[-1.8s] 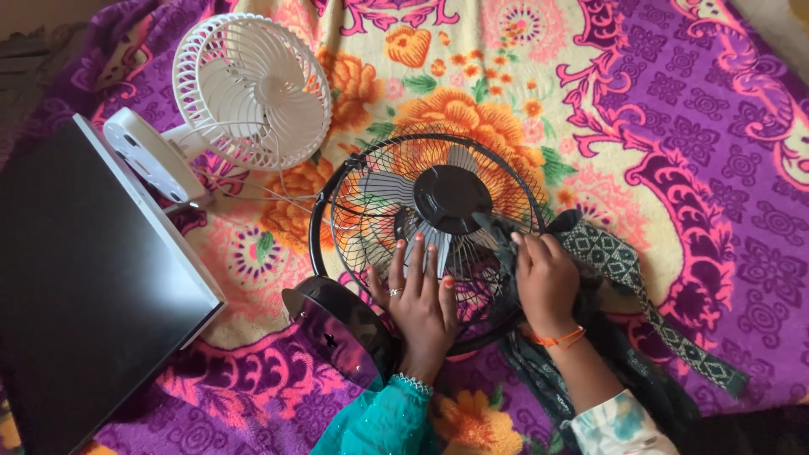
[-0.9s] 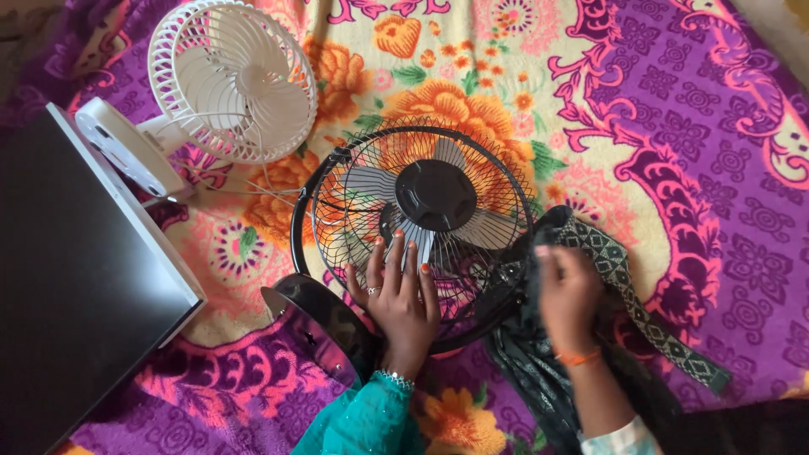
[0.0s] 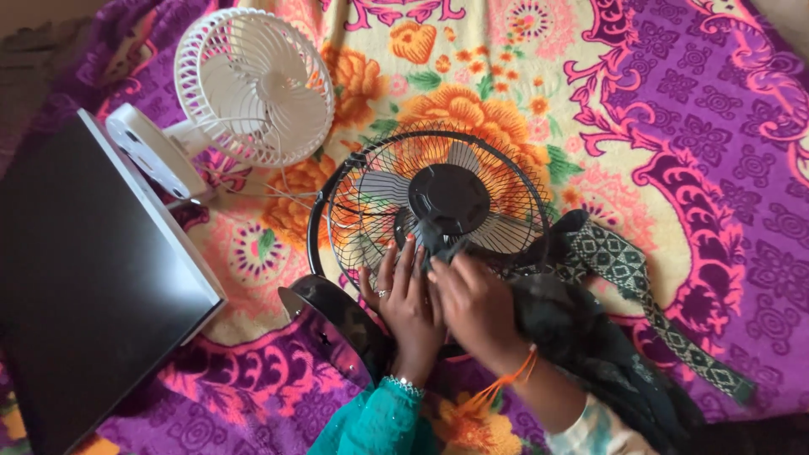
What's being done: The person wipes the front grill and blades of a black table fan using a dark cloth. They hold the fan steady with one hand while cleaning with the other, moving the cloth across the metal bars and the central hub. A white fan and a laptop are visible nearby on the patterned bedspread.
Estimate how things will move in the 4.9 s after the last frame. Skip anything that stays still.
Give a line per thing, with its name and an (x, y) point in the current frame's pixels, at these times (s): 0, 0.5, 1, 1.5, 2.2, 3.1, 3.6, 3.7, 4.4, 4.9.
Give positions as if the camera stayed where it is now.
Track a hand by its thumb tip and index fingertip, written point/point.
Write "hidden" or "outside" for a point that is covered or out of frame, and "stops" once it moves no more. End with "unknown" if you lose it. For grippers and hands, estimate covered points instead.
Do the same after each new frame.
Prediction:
black table fan: (420, 248) (407, 253) (416, 249) (415, 254) (415, 253) (414, 260) (413, 260) (415, 262) (409, 256) (397, 253)
dark green patterned cloth: (562, 322) (543, 290) (578, 311) (578, 321) (577, 332) (582, 340) (602, 335) (617, 302) (671, 343) (531, 301)
left hand: (429, 275)/(420, 245) (411, 287)/(360, 256) (431, 274)/(406, 242) (423, 274)/(409, 245) (422, 277)/(409, 250) (422, 282)/(409, 253) (417, 279)/(405, 252) (415, 279)/(403, 252) (432, 303)/(419, 271) (433, 301)/(419, 270)
right hand: (446, 274)/(441, 260) (413, 229)/(409, 218) (477, 233)/(478, 218) (520, 224)/(517, 226) (467, 282)/(470, 273) (476, 317)/(498, 294) (677, 252)/(686, 274) (792, 188)/(775, 209) (516, 126)/(519, 108) (539, 222)/(527, 178)

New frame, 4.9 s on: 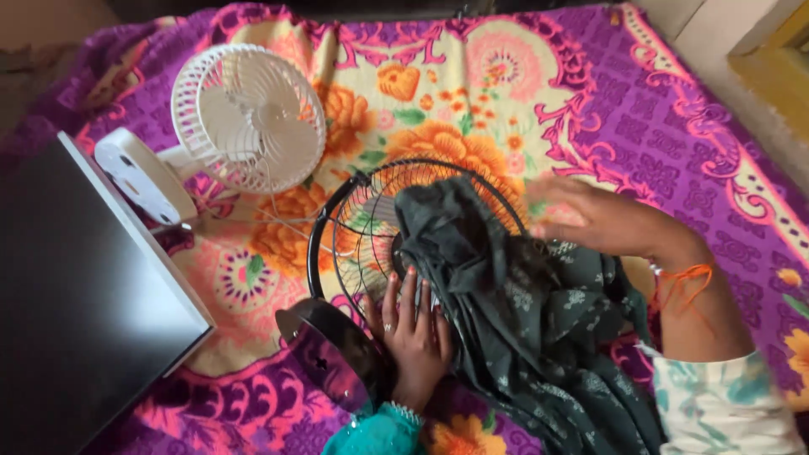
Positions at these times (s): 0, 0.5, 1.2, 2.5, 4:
black table fan: (402, 268) (405, 262) (417, 269) (420, 273) (457, 241)
dark green patterned cloth: (531, 310) (536, 297) (552, 301) (564, 321) (577, 300)
left hand: (437, 314)/(424, 284) (433, 311)/(422, 280) (432, 306)/(415, 277) (427, 310)/(414, 277) (435, 297)/(393, 272)
right hand: (536, 236)/(521, 198) (451, 253)/(453, 229) (493, 190)/(497, 186) (536, 236)/(541, 232) (516, 289)/(508, 263)

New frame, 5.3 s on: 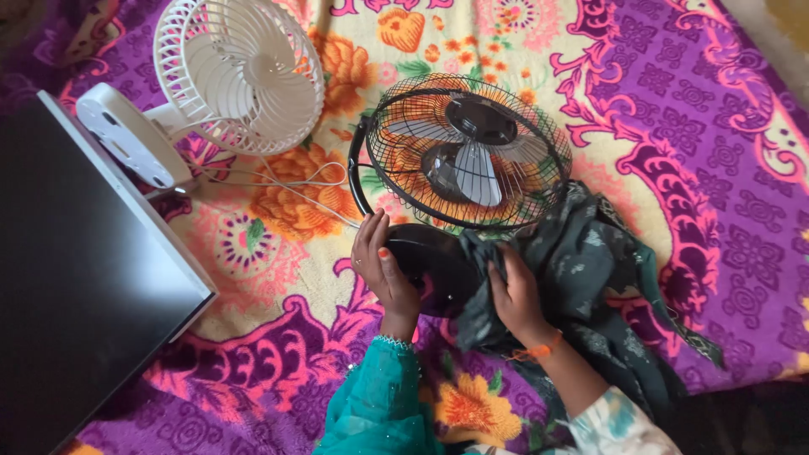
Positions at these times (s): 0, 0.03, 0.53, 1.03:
dark green patterned cloth: (575, 284) (576, 286) (650, 309) hidden
left hand: (387, 251)/(386, 214) (390, 250)/(387, 214) (407, 244)/(378, 216) (402, 242)/(375, 216)
right hand: (487, 263)/(488, 245) (494, 273)/(495, 256) (808, 257)/outside unknown

